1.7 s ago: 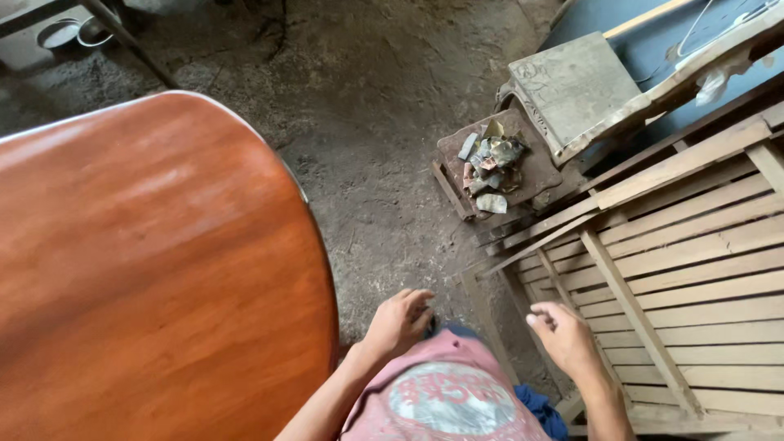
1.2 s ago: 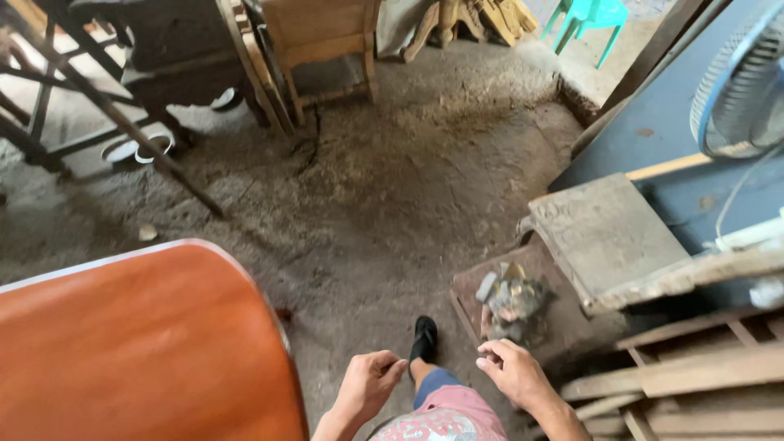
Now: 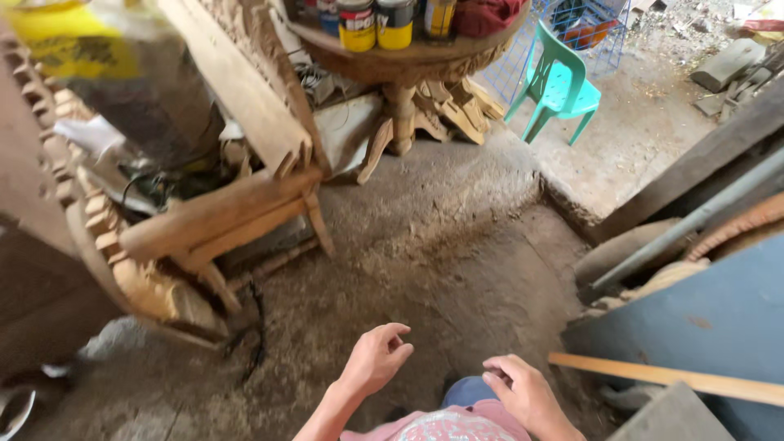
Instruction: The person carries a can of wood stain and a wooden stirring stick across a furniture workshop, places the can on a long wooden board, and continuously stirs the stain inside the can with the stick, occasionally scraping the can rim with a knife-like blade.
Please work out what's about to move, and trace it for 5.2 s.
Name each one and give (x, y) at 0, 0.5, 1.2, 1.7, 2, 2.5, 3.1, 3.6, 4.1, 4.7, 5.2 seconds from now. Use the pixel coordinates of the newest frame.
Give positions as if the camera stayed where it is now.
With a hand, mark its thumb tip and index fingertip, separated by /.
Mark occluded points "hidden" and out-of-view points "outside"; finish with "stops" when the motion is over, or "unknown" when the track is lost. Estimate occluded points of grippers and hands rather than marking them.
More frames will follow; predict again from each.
small yellow-labelled stain can: (440, 16) (440, 16) (440, 16) (440, 16) (466, 9) (541, 161) (646, 221) (625, 198) (763, 192) (713, 151) (750, 160)
round metal can lid: hidden outside outside outside outside (549, 151) (657, 215) (632, 192) (782, 178) (726, 132) (770, 143)
left hand: (408, 347)/(405, 328) (421, 235)/(415, 232) (415, 63)/(413, 59) (463, 39)/(440, 1) (475, 35)/outside (541, 154)/(560, 146) (650, 212)/(665, 207) (626, 184)/(641, 173) (749, 214)/outside (704, 166)/(714, 79) (732, 188)/outside
right hand: (488, 379)/(489, 367) (496, 224)/(496, 220) (515, 151)/(518, 148) (513, 156)/(514, 152) (530, 155)/(533, 151) outside outside outside outside outside outside

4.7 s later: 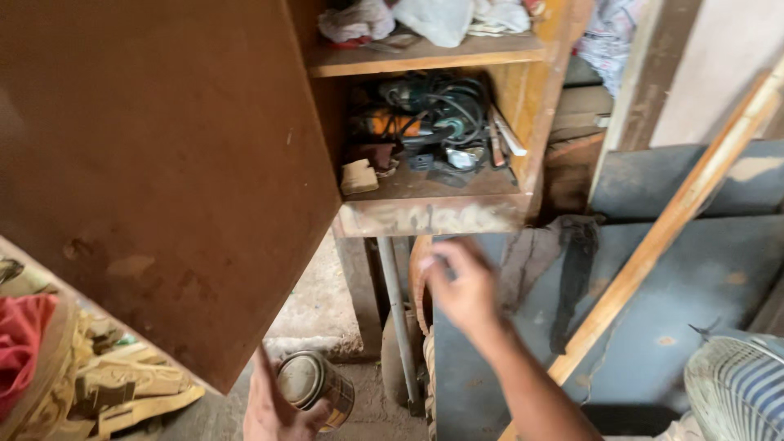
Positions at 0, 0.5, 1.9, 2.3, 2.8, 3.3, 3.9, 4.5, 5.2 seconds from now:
small yellow-labelled stain can: (315, 390) (342, 387) (406, 372) (419, 380) (345, 409) outside outside outside (303, 433)
round metal can lid: (300, 380) (334, 379) (404, 370) (416, 378) (331, 396) outside outside outside (286, 422)
thin wooden stirring stick: (495, 140) (495, 136) (510, 306) (400, 359) (313, 409) outside (233, 438) (252, 440) (254, 428)
brown paint-stained cabinet door: (165, 165) (165, 165) (165, 165) (165, 165) (165, 165) (165, 165) (165, 165) (165, 165) (126, 179)
left hand: (326, 399)/(250, 331) (360, 408)/(317, 313) (394, 370)/(391, 310) (427, 413)/(414, 335) (352, 421)/(315, 377) outside outside/(251, 437) outside/(259, 427) (311, 432)/(272, 405)
right hand: (429, 257)/(435, 249) (489, 152)/(507, 162) (559, 375)/(559, 361) (458, 426)/(450, 409) (409, 323)/(405, 289) (362, 176)/(370, 143) (355, 156)/(379, 99) (247, 355)/(228, 333) (144, 263)/(138, 215)

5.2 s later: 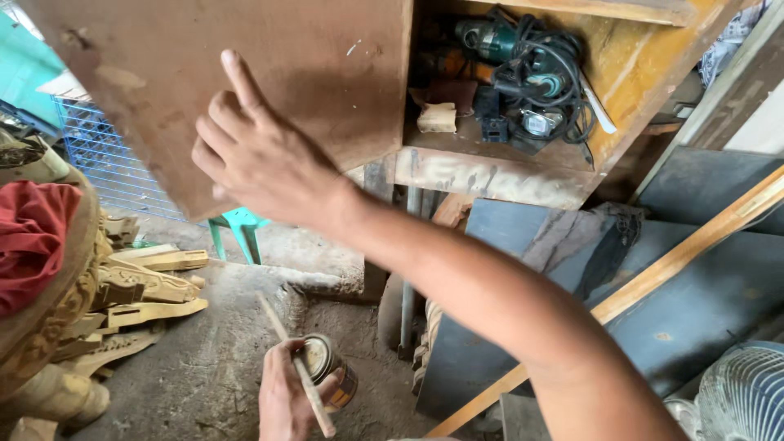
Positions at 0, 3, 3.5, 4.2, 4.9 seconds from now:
small yellow-labelled stain can: (327, 371) outside outside outside outside
round metal can lid: (314, 359) outside outside outside outside
thin wooden stirring stick: (296, 364) outside outside outside outside
left hand: (336, 372)/(300, 341) outside outside outside outside
right hand: (207, 183)/(203, 128) (252, 254)/(250, 233) outside outside outside

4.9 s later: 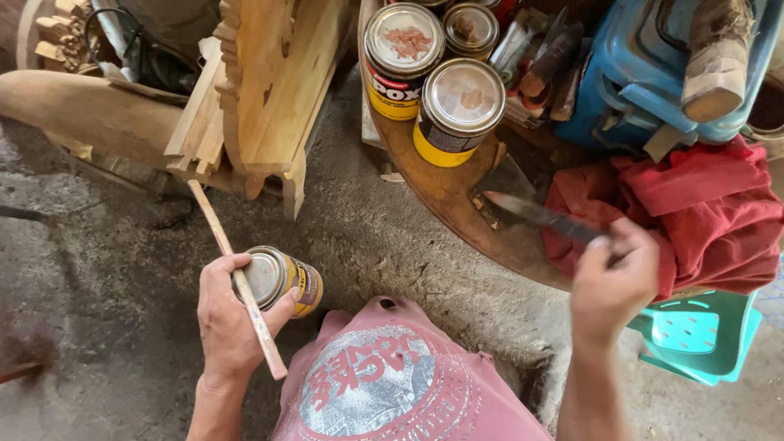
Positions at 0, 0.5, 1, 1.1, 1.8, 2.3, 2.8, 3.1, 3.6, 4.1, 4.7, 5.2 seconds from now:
small yellow-labelled stain can: (284, 283) (282, 278) (123, 340) (63, 364) outside outside outside outside outside outside outside outside
round metal can lid: (261, 278) (263, 275) (105, 343) (46, 368) outside outside outside outside outside outside outside outside
thin wooden stirring stick: (238, 278) (236, 275) (78, 355) (21, 380) outside outside outside outside outside outside outside outside
dark knife-like blade: (549, 218) (492, 255) (305, 246) (256, 251) (36, 266) outside outside outside outside outside outside outside
left hand: (292, 291)/(245, 259) (290, 290)/(245, 259) (146, 346)/(80, 338) (89, 363)/(18, 361) outside outside outside outside outside outside outside outside
right hand: (605, 237)/(616, 229) (503, 283)/(499, 282) (337, 268)/(336, 266) (287, 265)/(280, 259) (60, 269)/(70, 266) outside outside outside outside outside outside outside

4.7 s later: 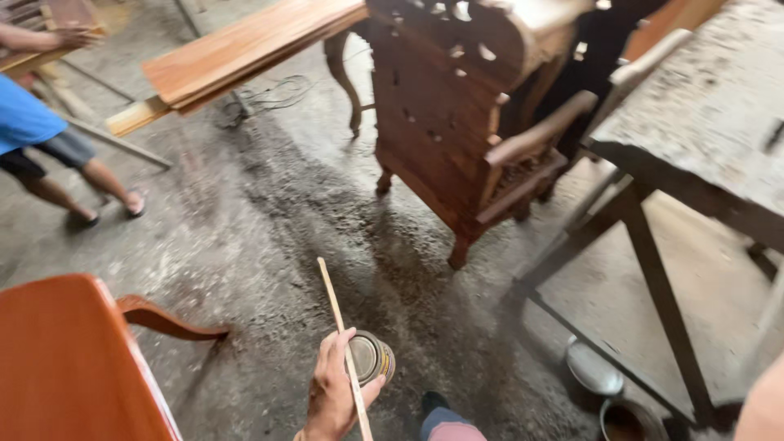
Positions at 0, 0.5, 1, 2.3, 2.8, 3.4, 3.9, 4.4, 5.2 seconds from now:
small yellow-labelled stain can: (371, 359) (250, 332) (122, 242) (48, 92) (99, 71) (195, 23) outside outside outside
round metal can lid: (363, 356) (238, 333) (114, 244) (47, 93) (99, 71) (197, 24) outside outside outside
thin wooden stirring stick: (345, 349) (218, 335) (93, 244) (32, 86) (92, 63) (198, 13) outside outside outside
dark knife-like blade: (464, 328) (414, 247) (316, 163) (186, 49) (213, 67) (243, 104) (259, 80) (260, 95) outside
left hand: (378, 381)/(348, 332) (265, 339)/(215, 316) (139, 248)/(92, 228) (56, 102)/(36, 73) (99, 82)/(98, 55) (189, 35)/(200, 7) outside outside outside
right hand: (744, 227)/(743, 240) (428, 262)/(430, 256) (333, 184)/(341, 180) (205, 69)/(220, 70) (233, 89)/(245, 92) (250, 130)/(255, 135) (242, 103)/(247, 107) (249, 114)/(251, 117) (308, 16)/(311, 15)

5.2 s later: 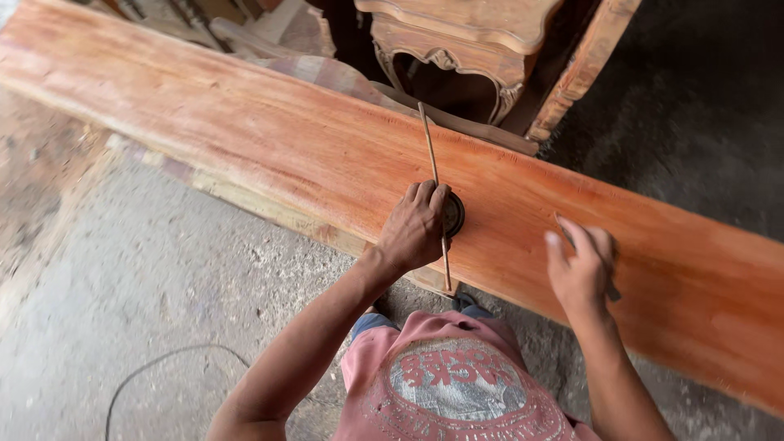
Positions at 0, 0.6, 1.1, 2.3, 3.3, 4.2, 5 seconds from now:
small yellow-labelled stain can: (450, 214) (453, 203) (432, 206) (444, 209) (446, 211) (448, 216) (442, 217)
round metal can lid: (450, 214) (450, 196) (377, 185) (366, 194) stops
thin wooden stirring stick: (435, 196) (558, 142) (593, 298) (504, 222) (506, 223) (535, 236) (513, 231)
left hand: (446, 234)/(445, 186) (455, 223)/(487, 194) (400, 206)/(384, 156) (451, 239)/(450, 185) (452, 242)/(453, 189) stops
right hand: (553, 239)/(562, 224) (530, 164)/(528, 170) (658, 316)/(655, 316) (460, 179)/(460, 221) (461, 179)/(460, 217) (490, 191)/(487, 230) (458, 189)/(465, 223)

